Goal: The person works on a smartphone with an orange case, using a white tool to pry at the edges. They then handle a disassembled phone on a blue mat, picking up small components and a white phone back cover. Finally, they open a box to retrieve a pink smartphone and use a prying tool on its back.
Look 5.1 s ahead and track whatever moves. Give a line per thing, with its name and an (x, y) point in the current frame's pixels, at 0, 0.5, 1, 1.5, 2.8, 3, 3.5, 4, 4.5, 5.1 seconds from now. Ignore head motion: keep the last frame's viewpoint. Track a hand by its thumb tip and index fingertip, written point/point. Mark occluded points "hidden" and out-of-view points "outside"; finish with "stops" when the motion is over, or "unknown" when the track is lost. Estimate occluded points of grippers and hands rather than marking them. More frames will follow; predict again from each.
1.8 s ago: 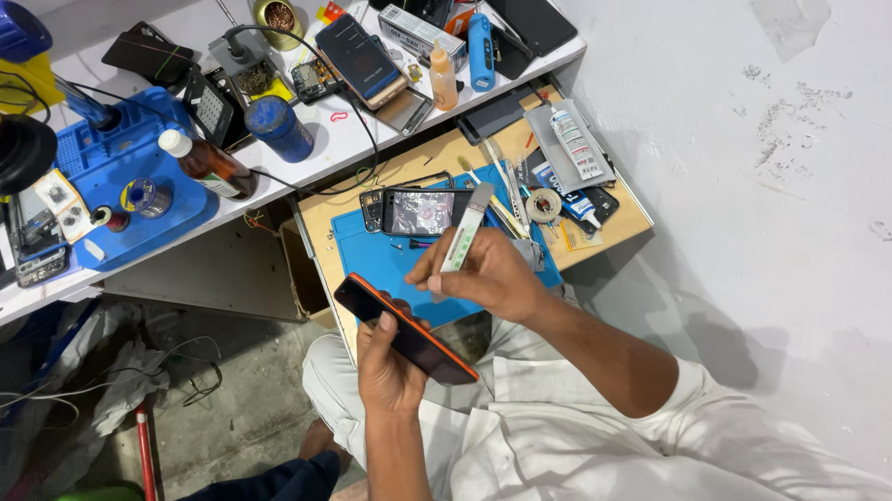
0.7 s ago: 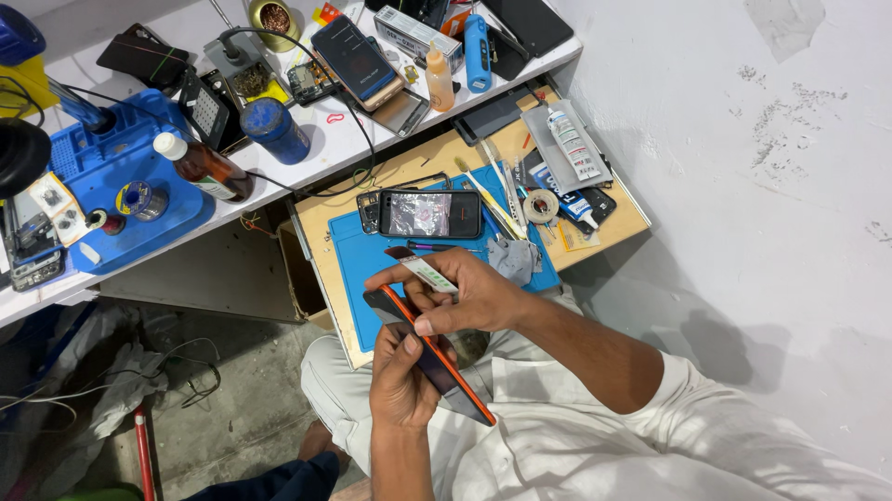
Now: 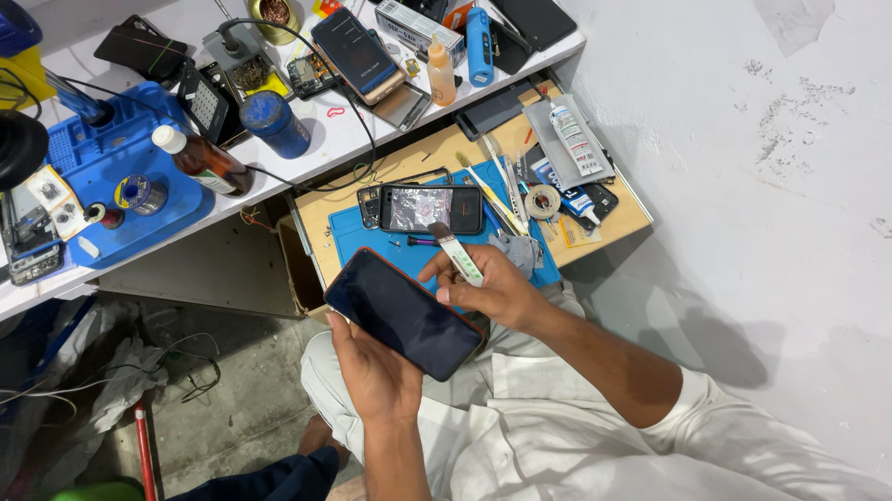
smartphone with orange case: (403, 315) (401, 317) (413, 331) (411, 330) (380, 325) (381, 327) (378, 343) (364, 336) (369, 331) (370, 340)
white pry tool with metal tips: (459, 256) (464, 276) (447, 267) (452, 271) (462, 313) (457, 309) (459, 291) (514, 251) (559, 290) (519, 311)
left hand: (329, 316)/(371, 277) (357, 308)/(373, 279) (390, 312)/(391, 285) (392, 315)/(389, 292) (355, 309)/(355, 282) (361, 311)/(358, 287) (339, 329)/(356, 316) (331, 344)/(333, 322) (334, 343)/(332, 319) (357, 347)/(350, 321)
right hand: (439, 297)/(426, 283) (455, 317)/(441, 306) (428, 307)/(427, 307) (429, 310)/(429, 312) (466, 356)/(443, 346) (468, 359)/(450, 351) (444, 328)/(435, 316) (515, 257)/(490, 239) (544, 302)/(503, 247) (457, 338)/(461, 321)

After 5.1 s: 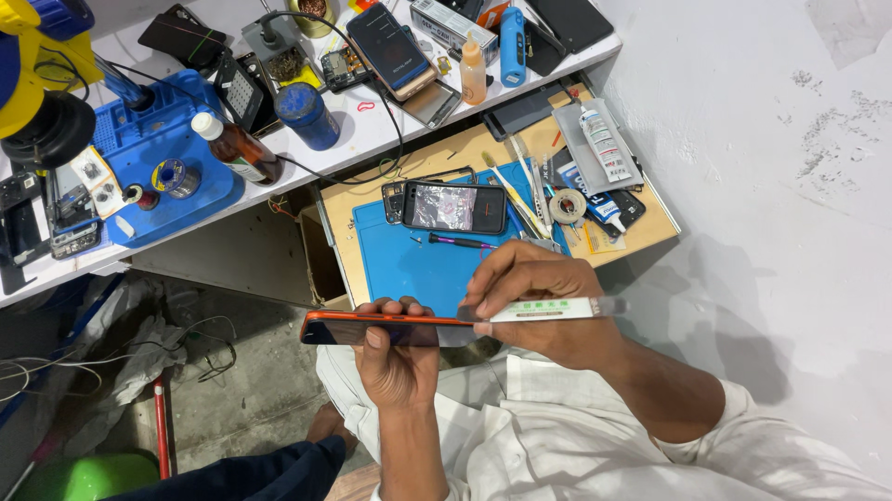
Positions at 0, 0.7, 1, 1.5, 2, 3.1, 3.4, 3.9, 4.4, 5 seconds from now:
smartphone with orange case: (390, 330) (397, 335) (399, 335) (399, 348) (392, 351) (397, 366) (394, 372) (398, 367) (401, 365) (424, 346)
white pry tool with metal tips: (544, 309) (511, 308) (511, 319) (514, 369) (527, 349) (506, 387) (523, 340) (521, 341) (517, 377) (532, 339)
left hand: (377, 336)/(372, 310) (401, 339)/(389, 316) (408, 336)/(396, 315) (416, 344)/(403, 322) (393, 345)/(385, 325) (411, 356)/(404, 337) (409, 365)/(397, 347) (412, 354)/(400, 337) (409, 362)/(401, 341) (417, 335)/(416, 319)
right hand: (479, 331)/(485, 315) (445, 334)/(449, 316) (447, 334)/(451, 321) (451, 340)/(453, 334) (462, 339)/(468, 328) (445, 353)/(448, 344) (458, 360)/(463, 348) (458, 356)/(460, 344) (449, 362)/(454, 348) (472, 338)/(479, 332)

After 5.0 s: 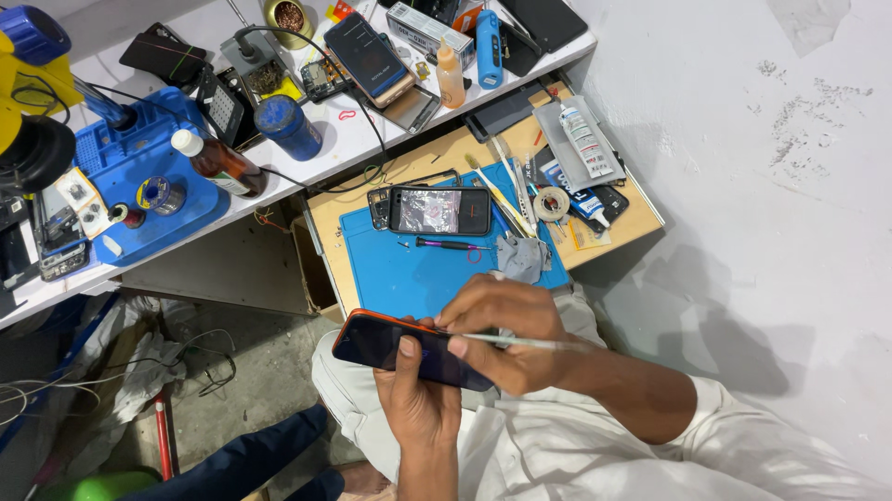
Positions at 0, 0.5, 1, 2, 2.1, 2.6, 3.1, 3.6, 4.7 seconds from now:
smartphone with orange case: (414, 351) (429, 360) (431, 357) (434, 355) (435, 355) (440, 356) (445, 356) (431, 348) (377, 315)
white pry tool with metal tips: (516, 341) (511, 291) (488, 287) (494, 288) (496, 287) (489, 280) (483, 272) (501, 256) hidden
left hand: (406, 340)/(405, 324) (399, 352)/(407, 337) (408, 348)/(411, 334) (413, 346)/(418, 340) (415, 349)/(420, 339) (418, 345)/(430, 333) (432, 345)/(429, 320) (411, 332)/(413, 318) (332, 318)/(361, 285)
right hand: (456, 342)/(463, 335) (469, 317)/(455, 325) (433, 339)/(436, 340) (441, 334)/(452, 341) (442, 328)/(454, 339) (433, 332)/(438, 329) (429, 318)/(448, 327) (454, 278)/(452, 301) (445, 321)/(439, 304)

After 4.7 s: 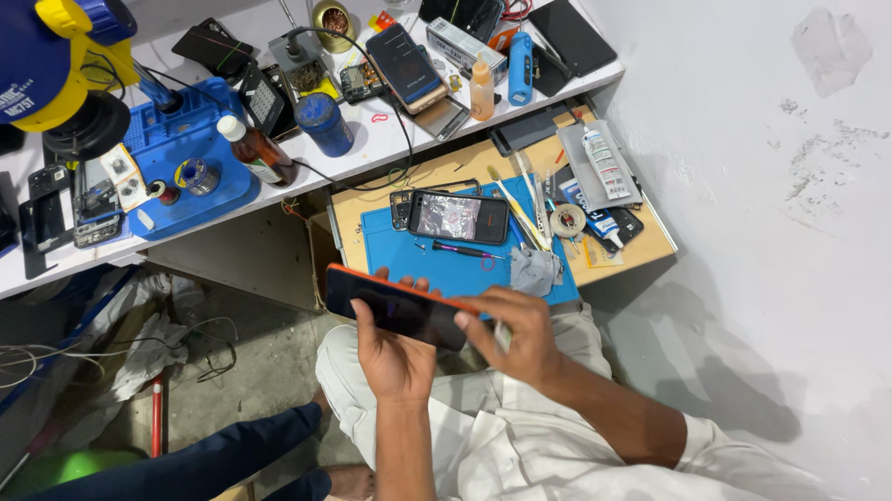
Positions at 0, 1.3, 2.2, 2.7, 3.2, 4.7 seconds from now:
white pry tool with metal tips: hidden (548, 190) (566, 198) stops
small clear plastic bag: (449, 216) (449, 216) (449, 216) (449, 216) (440, 216) (537, 189)
left hand: (355, 307)/(385, 278) (381, 315)/(381, 300) (405, 313)/(396, 297) stops
right hand: (464, 320)/(459, 303) (534, 213)/(542, 193) (486, 223)/(485, 217) (487, 235)/(489, 227) (480, 218)/(469, 215) (465, 225)/(470, 222)

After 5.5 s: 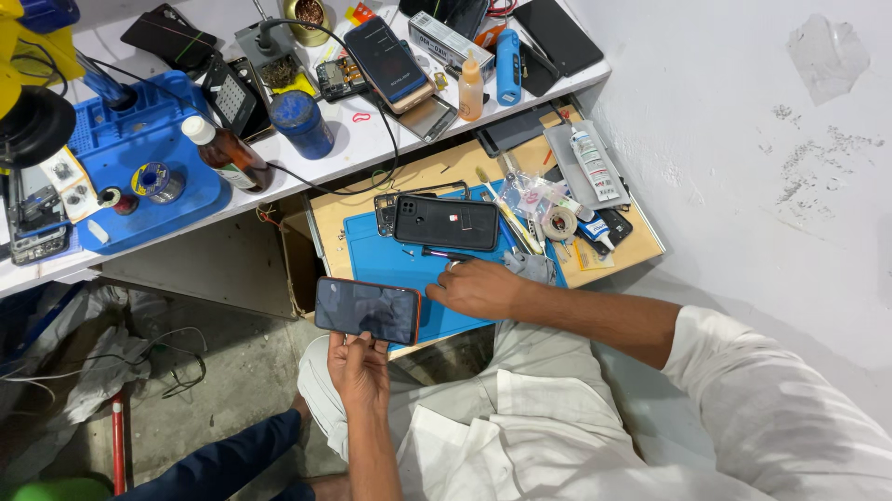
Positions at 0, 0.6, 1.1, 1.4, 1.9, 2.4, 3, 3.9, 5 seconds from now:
smartphone with orange case: (368, 309) (374, 313) (378, 316) (379, 316) (398, 310) (400, 300) stops
small SIM tray with white card: (466, 220) (466, 220) (466, 220) (466, 220) (466, 220) (466, 222) (466, 225) (481, 250) (478, 271)
left hand: (367, 333)/(347, 304) (375, 335)/(353, 305) (378, 338)/(354, 308) (376, 338)/(354, 311) (396, 333)/(378, 312) (393, 323)/(382, 313) (378, 341)/(362, 330) (439, 284)/(435, 271) (447, 297)/(443, 279)
right hand: (453, 300)/(447, 293) (373, 246)/(357, 225) (387, 212)/(374, 196) (466, 226)/(462, 213) (457, 224)/(464, 218) (465, 210)/(464, 201) (475, 224)/(472, 218) (485, 258)/(478, 245) (467, 274)/(462, 267)

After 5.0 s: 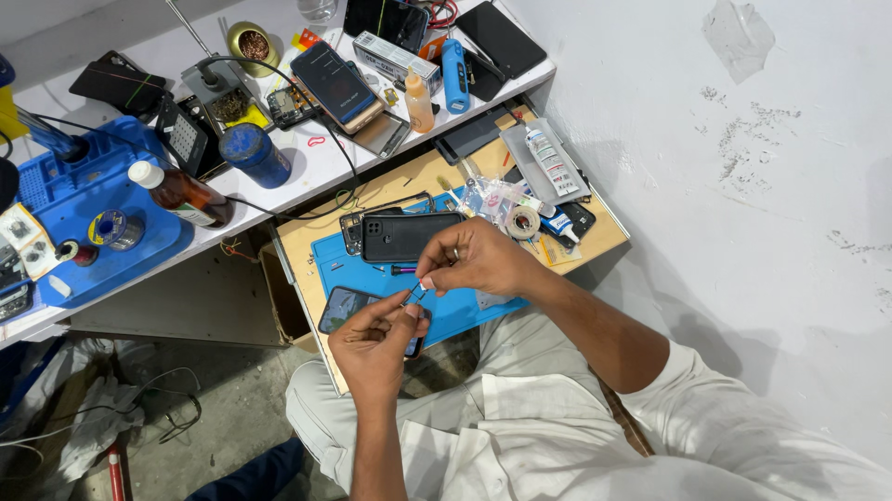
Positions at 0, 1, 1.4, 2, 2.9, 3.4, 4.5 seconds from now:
smartphone with orange case: (365, 319) (365, 319) (369, 322) (360, 329) (331, 328) (329, 338) (357, 335)
small SIM tray with white card: (424, 285) (434, 292) (425, 294) (447, 254) (413, 319) (412, 327) hidden
left hand: (411, 310)/(407, 292) (331, 332)/(309, 319) (369, 340)/(361, 280) (362, 345)/(342, 334) (325, 342)/(316, 318) (327, 350)/(305, 319) (344, 346)/(334, 321)
right hand: (426, 287)/(421, 279) (437, 294)/(417, 286) (427, 296)/(414, 282) (452, 257)/(449, 238) (421, 328)/(422, 306) (417, 329)/(422, 315) (423, 341)/(415, 313)

